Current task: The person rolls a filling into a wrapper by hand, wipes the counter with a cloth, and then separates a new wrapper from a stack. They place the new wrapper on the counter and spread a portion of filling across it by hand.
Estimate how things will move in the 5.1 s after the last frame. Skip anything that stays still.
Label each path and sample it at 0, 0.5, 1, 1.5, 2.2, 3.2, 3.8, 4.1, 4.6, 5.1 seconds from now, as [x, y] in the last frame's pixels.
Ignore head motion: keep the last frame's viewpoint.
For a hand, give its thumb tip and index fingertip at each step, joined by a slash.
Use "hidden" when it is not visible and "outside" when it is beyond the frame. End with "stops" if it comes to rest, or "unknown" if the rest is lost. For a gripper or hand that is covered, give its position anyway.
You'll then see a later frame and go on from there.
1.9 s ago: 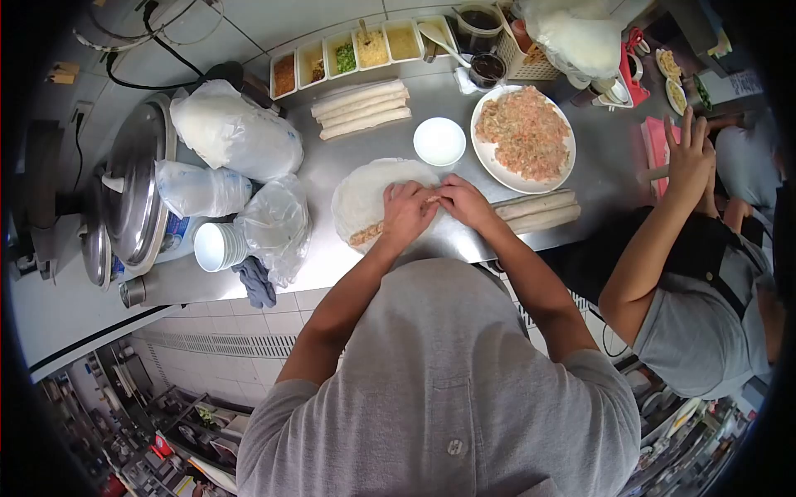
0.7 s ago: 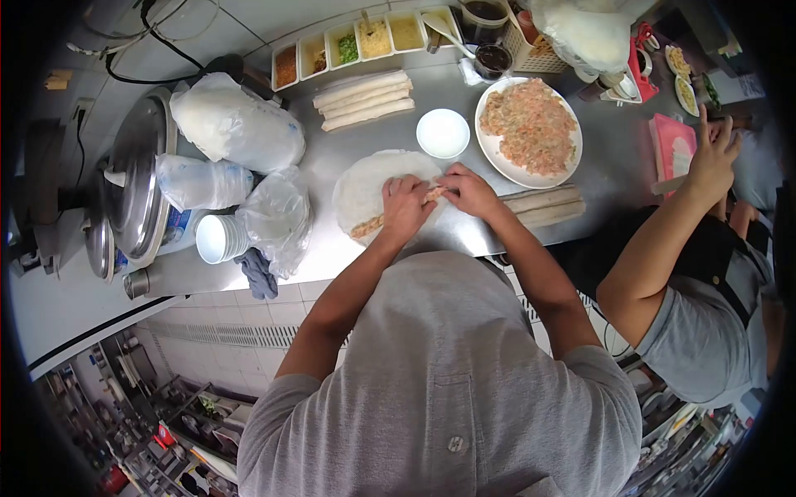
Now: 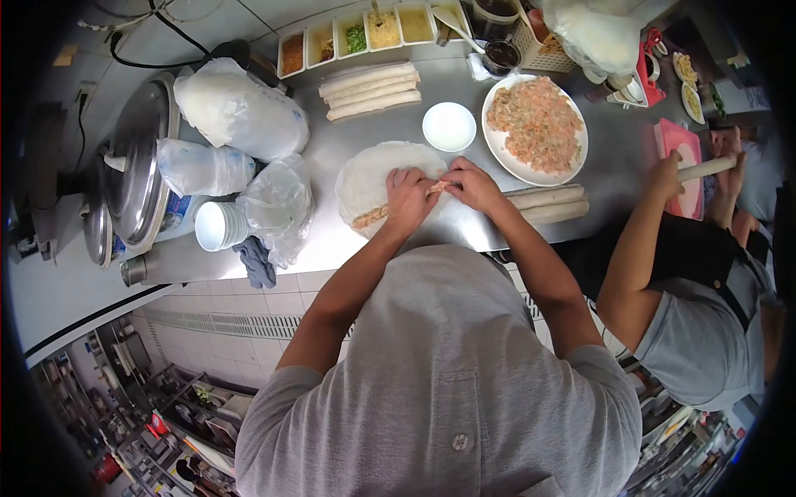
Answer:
round white spring roll wrapper: [382, 178] [382, 178] [382, 178] [382, 178] [382, 178] [384, 193] [380, 194] [382, 204] [381, 202] [378, 189]
strip of pink minced filling: [378, 214] [422, 193] [402, 202] [398, 204] [398, 204] [398, 203] [396, 205] [396, 217] [396, 219] hidden
left hand: [436, 194]/[434, 184] [420, 203]/[418, 190] [385, 219]/[383, 207] [367, 229]/[363, 215] [369, 238]/[364, 223] [391, 236]/[388, 231] [384, 240]/[383, 232] [382, 246]/[381, 241] [380, 247]/[379, 240] [365, 216]/[363, 214]
right hand: [447, 190]/[441, 180] [443, 195]/[438, 178] [444, 195]/[440, 180] [444, 193]/[440, 177] [457, 194]/[453, 186] [423, 227]/[422, 223] [438, 215]/[439, 213] [442, 222]/[446, 222] [440, 219]/[427, 211] [423, 192]/[425, 188]

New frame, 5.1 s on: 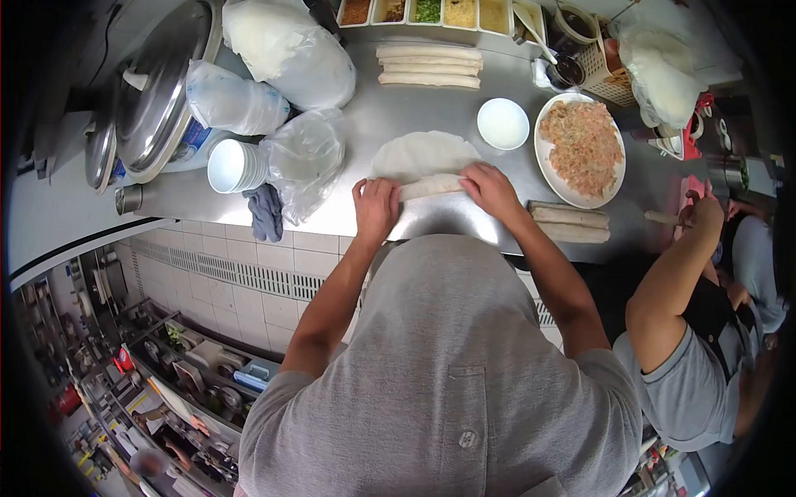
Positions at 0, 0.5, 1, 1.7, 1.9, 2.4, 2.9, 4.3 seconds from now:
left hand: [398, 190]/[396, 187] [394, 165]/[393, 157] [422, 194]/[423, 179] [426, 197]/[430, 180] [425, 200]/[429, 184] [403, 201]/[404, 188] [393, 206]/[394, 191] [435, 204]/[436, 188]
right hand: [464, 182]/[466, 178] [461, 165]/[456, 153] [449, 189]/[442, 172] [446, 191]/[443, 185] [443, 190]/[441, 186] [433, 197]/[431, 189] [424, 195]/[421, 190] [455, 198]/[448, 189]

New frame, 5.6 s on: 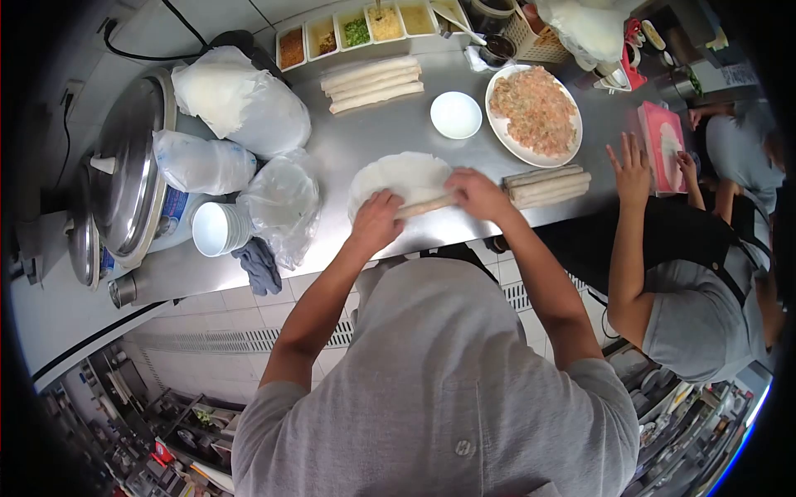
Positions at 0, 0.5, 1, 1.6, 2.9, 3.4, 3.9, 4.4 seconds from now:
left hand: [399, 221]/[401, 205] [449, 210]/[452, 193] [458, 211]/[463, 194] [447, 213]/[452, 194] [396, 227]/[393, 214] [418, 221]/[416, 209] [384, 228]/[382, 219] [378, 231]/[376, 220]
right hand: [455, 199]/[446, 192] [444, 175]/[442, 171] [443, 175]/[441, 171] [443, 176]/[442, 170] [425, 215]/[421, 209] [427, 217]/[424, 207] [444, 215]/[439, 205] [449, 213]/[445, 204]

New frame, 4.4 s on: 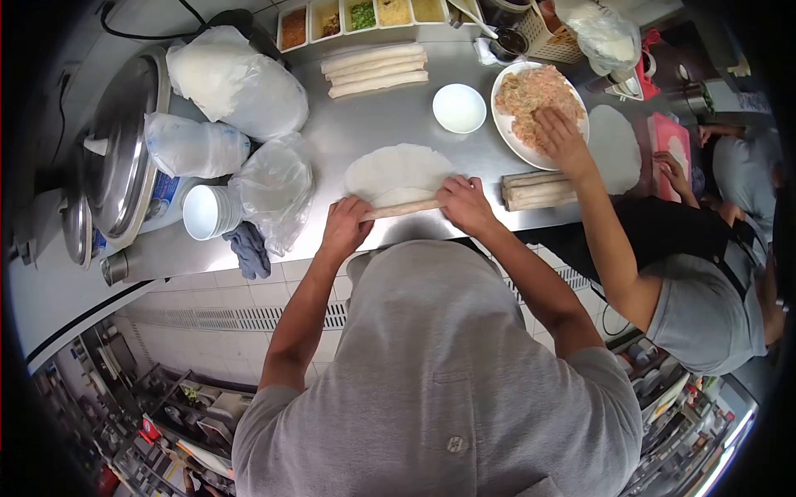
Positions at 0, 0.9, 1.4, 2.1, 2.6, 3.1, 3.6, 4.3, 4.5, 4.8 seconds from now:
round white spring roll wrapper: [403, 188] [400, 188] [402, 187] [399, 187] [398, 186] [397, 185] [393, 183] [396, 179] [395, 177] [393, 173]
left hand: [370, 222]/[369, 210] [372, 222]/[371, 210] [369, 224]/[368, 209] [374, 223]/[374, 210] [373, 218]/[372, 210] [373, 212]/[371, 207] [368, 202]/[371, 196] [386, 207]/[389, 193] [384, 203]/[386, 191] [385, 196]/[385, 181]
right hand: [444, 208]/[441, 199] [444, 211]/[441, 199] [451, 211]/[447, 198] [436, 217]/[435, 206] [434, 208]/[435, 202] [417, 211]/[414, 206] [416, 198]/[416, 196] [411, 201]/[406, 192] [409, 197]/[404, 188] [407, 194]/[402, 185]

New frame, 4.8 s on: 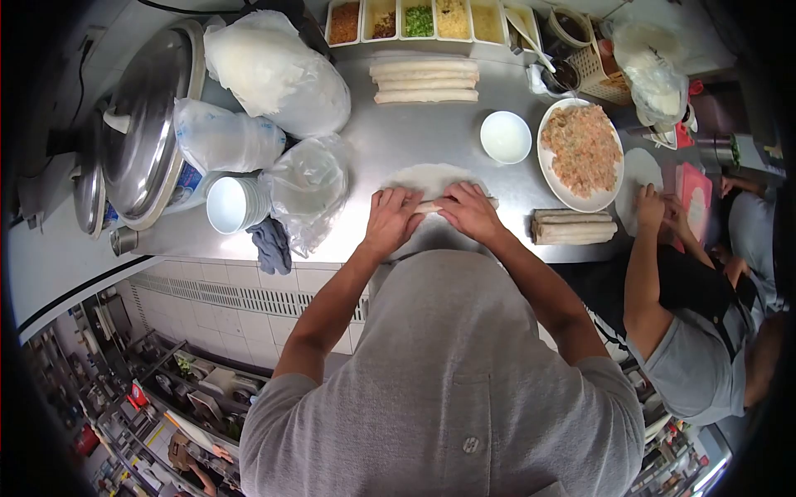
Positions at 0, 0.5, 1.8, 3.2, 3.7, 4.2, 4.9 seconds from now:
round white spring roll wrapper: [432, 193] [432, 190] [432, 188] [432, 188] [427, 189] [397, 193] [401, 192]
left hand: [421, 215]/[423, 200] [420, 209]/[426, 197] [424, 199]/[429, 188] [387, 205]/[386, 190] [384, 205]/[379, 193] [381, 203]/[372, 189] [382, 204]/[373, 190]
right hand: [442, 216]/[438, 206] [438, 213]/[433, 200] [442, 200]/[440, 190] [481, 186]/[478, 172] [500, 149]/[495, 127] [420, 185]/[380, 175] [430, 183]/[389, 186]

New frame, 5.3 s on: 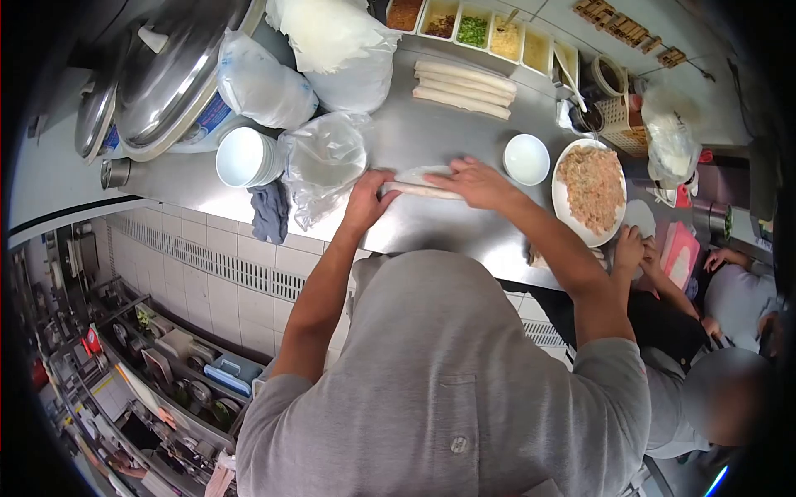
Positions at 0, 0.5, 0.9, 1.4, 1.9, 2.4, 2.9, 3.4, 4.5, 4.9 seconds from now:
round white spring roll wrapper: [429, 188] [445, 190] [445, 190] [436, 188] [433, 188] [421, 189] [433, 188] [432, 188] [446, 190] [447, 191]
right hand: [466, 186]/[428, 176] [518, 167]/[517, 141] [511, 157]/[506, 134] [478, 207]/[461, 181] [462, 207]/[442, 183] [426, 199]/[409, 173] [463, 208]/[450, 180] [456, 195]/[447, 165] [523, 166]/[522, 145] [490, 199]/[482, 172]

